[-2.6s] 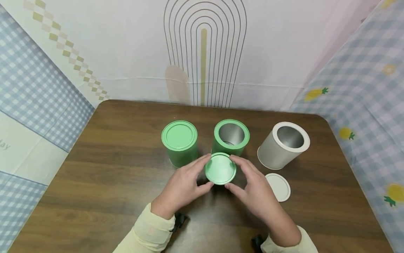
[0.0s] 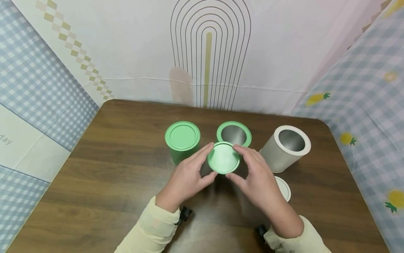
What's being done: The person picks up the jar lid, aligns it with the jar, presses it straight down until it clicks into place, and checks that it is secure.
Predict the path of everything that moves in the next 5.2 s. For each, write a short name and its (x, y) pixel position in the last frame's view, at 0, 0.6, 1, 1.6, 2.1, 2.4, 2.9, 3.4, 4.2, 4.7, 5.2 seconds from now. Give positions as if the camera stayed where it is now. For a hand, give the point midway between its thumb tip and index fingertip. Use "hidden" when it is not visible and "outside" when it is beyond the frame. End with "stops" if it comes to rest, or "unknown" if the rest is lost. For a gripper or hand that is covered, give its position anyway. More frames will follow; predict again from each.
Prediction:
green round lid: (223, 157) (227, 153) (227, 153) (230, 148) (231, 143) (233, 140) (233, 137) stops
left hand: (216, 158) (219, 154) (220, 153) (222, 149) (223, 144) (225, 140) (227, 137) (228, 135) stops
right hand: (232, 161) (235, 157) (235, 156) (237, 151) (238, 147) (240, 143) (240, 140) (241, 138) (240, 138) stops

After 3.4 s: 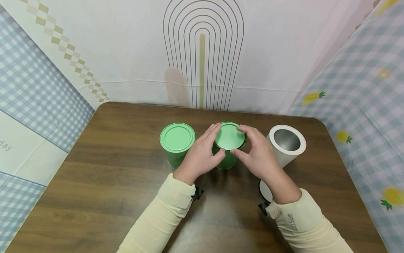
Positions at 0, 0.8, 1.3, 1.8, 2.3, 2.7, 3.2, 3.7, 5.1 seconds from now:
left hand: (223, 136) (224, 136) (225, 136) (225, 136) (226, 136) (227, 137) (227, 137) (222, 137) (251, 172)
right hand: (236, 139) (235, 139) (235, 139) (233, 137) (232, 137) (232, 137) (233, 138) (240, 144) (259, 172)

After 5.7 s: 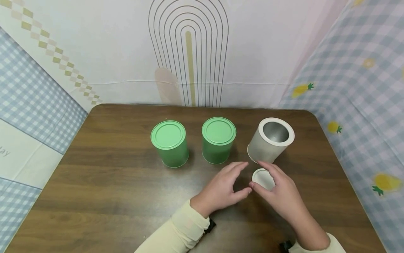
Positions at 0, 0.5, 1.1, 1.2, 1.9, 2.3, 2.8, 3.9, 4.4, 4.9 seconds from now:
white round lid: (264, 180) (264, 180) (266, 181) (266, 180) (265, 179) (265, 179) (265, 180) (268, 173) (273, 166) (278, 158)
left hand: (250, 175) (253, 178) (254, 180) (255, 181) (256, 184) (258, 184) (257, 183) (260, 172) (263, 166) (268, 157)
right hand: (255, 172) (262, 177) (268, 180) (269, 180) (271, 184) (271, 184) (271, 183) (274, 179) (279, 173) (285, 165)

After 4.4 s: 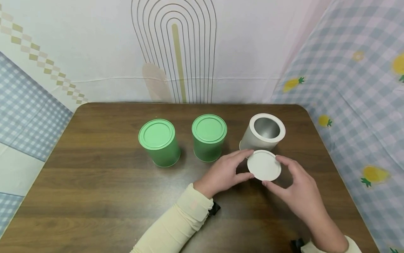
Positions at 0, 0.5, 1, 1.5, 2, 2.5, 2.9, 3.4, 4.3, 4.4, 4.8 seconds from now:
white round lid: (264, 165) (269, 157) (267, 147) (268, 140) (268, 132) (269, 129) stops
left hand: (255, 164) (260, 154) (258, 146) (259, 138) (259, 131) (260, 127) (262, 125) (261, 125) (263, 127) stops
right hand: (271, 170) (277, 162) (275, 151) (275, 141) (276, 135) (276, 130) (277, 128) (276, 126) stops

